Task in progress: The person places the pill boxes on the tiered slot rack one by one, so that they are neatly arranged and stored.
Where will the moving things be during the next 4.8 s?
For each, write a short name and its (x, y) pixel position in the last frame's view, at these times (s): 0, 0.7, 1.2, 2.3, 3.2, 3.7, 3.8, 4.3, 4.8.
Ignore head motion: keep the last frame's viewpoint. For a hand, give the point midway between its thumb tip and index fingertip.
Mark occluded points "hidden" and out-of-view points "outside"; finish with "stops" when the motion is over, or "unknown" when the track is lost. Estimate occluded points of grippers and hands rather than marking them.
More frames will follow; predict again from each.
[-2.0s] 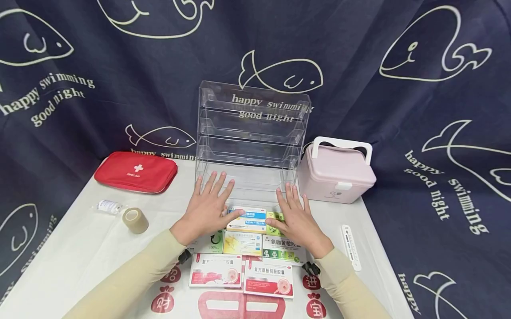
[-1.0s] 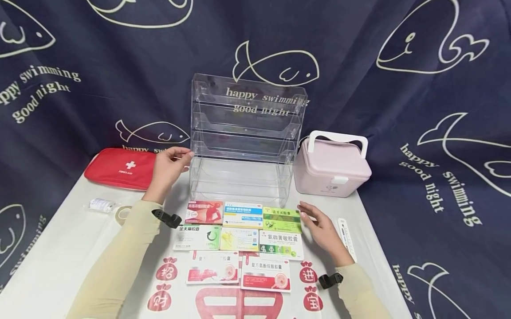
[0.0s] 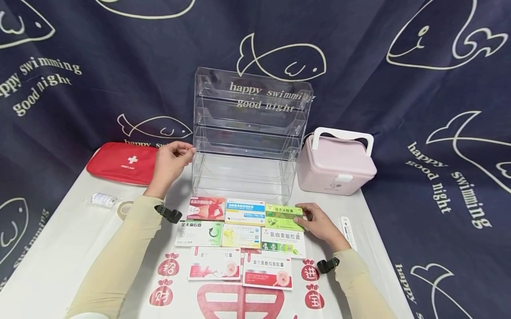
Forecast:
lime green pill box: (284, 218) (289, 216) (286, 196) (233, 57) (229, 74) (226, 81) stops
right hand: (300, 212) (307, 212) (305, 191) (258, 49) (250, 63) (246, 72) (245, 74) (251, 77) (291, 183)

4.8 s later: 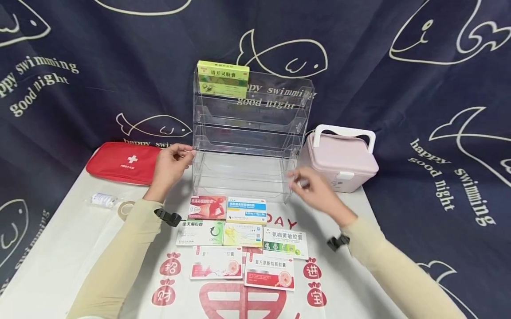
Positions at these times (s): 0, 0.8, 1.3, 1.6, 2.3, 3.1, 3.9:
white pill box with green picture strip: (285, 243) (286, 244) (286, 243) (287, 241) (289, 229) (288, 217) (292, 93)
right hand: (292, 181) (304, 234) (304, 238) (306, 236) (311, 229) (312, 218) (320, 89)

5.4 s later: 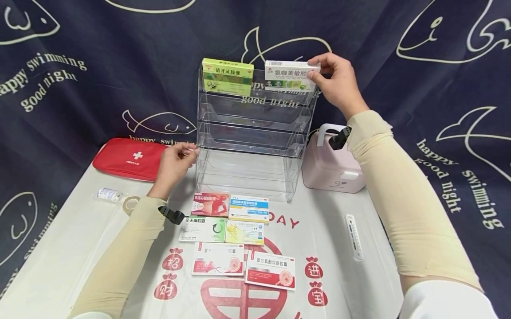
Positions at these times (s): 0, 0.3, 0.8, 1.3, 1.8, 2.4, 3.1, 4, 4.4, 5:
white and red pill box: (270, 269) (270, 269) (270, 269) (270, 269) (270, 269) (270, 269) (270, 269) (273, 262) (275, 252) (275, 253)
right hand: (314, 67) (313, 71) (312, 72) (313, 76) (316, 76) (297, 199) (287, 261) (293, 258) (296, 253) (297, 257)

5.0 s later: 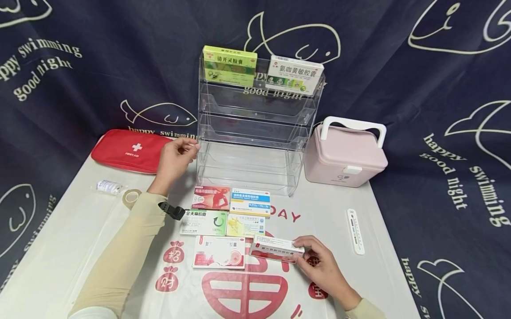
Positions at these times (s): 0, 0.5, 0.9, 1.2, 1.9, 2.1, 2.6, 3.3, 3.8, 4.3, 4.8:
white and red pill box: (277, 248) (277, 232) (260, 183) (246, 137) (237, 83) (235, 81) (233, 93) (230, 98) stops
right hand: (299, 253) (300, 236) (285, 186) (272, 137) (262, 78) (260, 77) (255, 85) (251, 92) (249, 94) (250, 94) (259, 123)

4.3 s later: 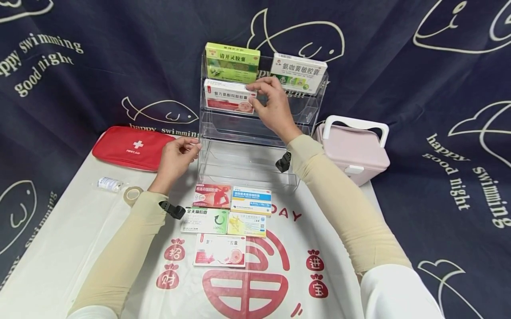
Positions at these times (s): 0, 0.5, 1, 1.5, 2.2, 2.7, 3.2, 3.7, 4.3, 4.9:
white and yellow pill box: (247, 224) (247, 224) (247, 224) (247, 225) (249, 228) (251, 228) (257, 221) (257, 222) (258, 222) (274, 170)
right hand: (252, 92) (261, 121) (272, 212) (268, 231) (270, 228) (271, 229) (277, 223) (276, 223) (278, 225) (297, 171)

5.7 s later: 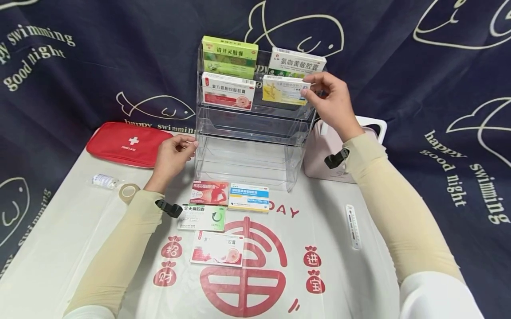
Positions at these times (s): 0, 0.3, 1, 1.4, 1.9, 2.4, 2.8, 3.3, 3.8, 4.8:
white and yellow pill box: (286, 90) (285, 90) (287, 98) (285, 101) (287, 101) stops
right hand: (308, 85) (307, 84) (309, 92) (310, 95) (312, 95) (297, 129) (277, 200) (274, 211) (273, 199) (273, 202)

